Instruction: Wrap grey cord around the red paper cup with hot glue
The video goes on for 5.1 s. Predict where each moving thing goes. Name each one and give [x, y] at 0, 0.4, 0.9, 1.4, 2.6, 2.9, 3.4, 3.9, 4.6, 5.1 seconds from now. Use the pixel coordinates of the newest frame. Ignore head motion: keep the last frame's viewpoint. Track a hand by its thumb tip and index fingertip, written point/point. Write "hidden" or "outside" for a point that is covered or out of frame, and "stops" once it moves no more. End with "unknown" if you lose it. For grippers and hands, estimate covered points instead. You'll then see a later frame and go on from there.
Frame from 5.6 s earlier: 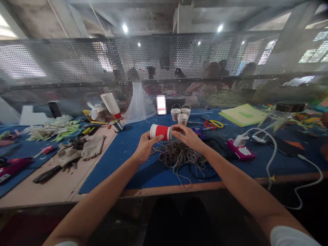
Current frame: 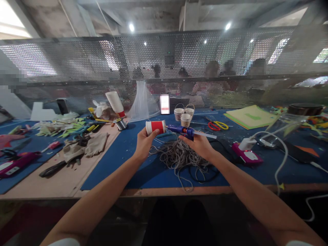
red paper cup: [156, 127] [155, 127] [155, 127] [155, 127] [157, 128] [157, 128] [157, 128] [158, 129] [159, 129] [162, 131]
blue hot glue gun: [182, 131] [182, 132] [182, 132] [182, 132] [184, 130] [184, 129] [186, 124] [194, 128] [190, 134] [190, 134]
left hand: [159, 129]/[158, 126] [159, 129]/[158, 126] [158, 129]/[157, 126] [158, 129]/[157, 125] [159, 130]/[159, 128] [160, 130]/[159, 128] [160, 131]/[160, 127] [160, 130]/[160, 128] [162, 132]/[161, 128] [165, 134]/[165, 131]
right hand: [180, 137]/[181, 134] [180, 138]/[181, 134] [180, 138]/[181, 133] [181, 138]/[181, 133] [182, 136]/[183, 132] [182, 135]/[183, 135] [188, 128]/[187, 133] [194, 127]/[199, 135] [187, 131]/[187, 128] [177, 136]/[177, 136]

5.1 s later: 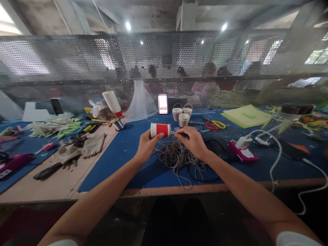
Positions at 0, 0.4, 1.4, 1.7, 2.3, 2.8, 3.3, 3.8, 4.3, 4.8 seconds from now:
red paper cup: [160, 131] [163, 132] stops
left hand: [164, 133]/[163, 131] [166, 135]/[165, 134] [168, 139]/[167, 136] [168, 139]/[167, 136] [168, 139]/[168, 137] [168, 139]/[167, 136] [168, 139]/[167, 136] [168, 140]/[167, 136] [168, 140]/[167, 135] [166, 138]/[166, 133]
right hand: [175, 135]/[175, 135] [178, 135]/[177, 134] [179, 132]/[178, 132] [179, 131]/[179, 132] [179, 131]/[179, 132] [180, 131]/[179, 132] [179, 131]/[179, 132] [179, 131]/[179, 133] [179, 131]/[179, 133] [184, 126]/[178, 125]

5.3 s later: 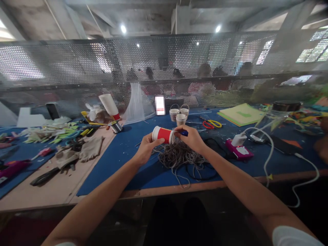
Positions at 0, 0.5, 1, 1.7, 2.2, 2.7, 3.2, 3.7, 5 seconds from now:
red paper cup: [163, 135] [163, 135] [158, 131] [156, 131] [154, 130] stops
blue hot glue gun: [184, 133] [184, 133] [184, 133] [189, 129] [184, 116] [178, 130] stops
left hand: [165, 139]/[165, 134] [164, 137]/[165, 133] [159, 133]/[159, 129] [157, 131]/[157, 129] [155, 130]/[155, 129] stops
right hand: [176, 134]/[174, 132] [177, 134]/[174, 132] [190, 125]/[188, 125] [193, 130]/[198, 134] [185, 123]/[187, 122] [177, 135]/[179, 137] [176, 137]/[178, 133] stops

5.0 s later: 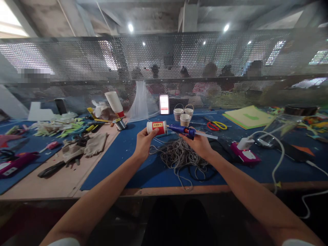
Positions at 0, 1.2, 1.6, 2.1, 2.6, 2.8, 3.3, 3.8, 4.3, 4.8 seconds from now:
blue hot glue gun: [183, 131] [182, 133] [182, 133] [183, 130] [184, 126] [187, 124] [194, 131] [186, 132] stops
right hand: [181, 136]/[184, 133] [181, 138]/[183, 136] [181, 138]/[183, 136] [180, 135]/[184, 137] [185, 130]/[185, 133] [188, 128]/[189, 131] [194, 131]/[200, 138] [197, 131]/[201, 133] [168, 139]/[169, 130] [174, 132]/[174, 133]

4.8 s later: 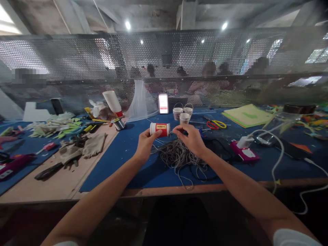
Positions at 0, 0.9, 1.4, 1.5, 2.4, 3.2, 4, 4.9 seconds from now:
red paper cup: [160, 130] [164, 133] [164, 133] [164, 133] [164, 133] [165, 135] [165, 133] [161, 132]
left hand: [162, 131]/[162, 129] [166, 135]/[166, 132] [167, 135]/[167, 133] [167, 135]/[167, 133] [167, 135]/[167, 132] [167, 136]/[167, 133] [165, 134]/[166, 131] [163, 131]/[162, 130]

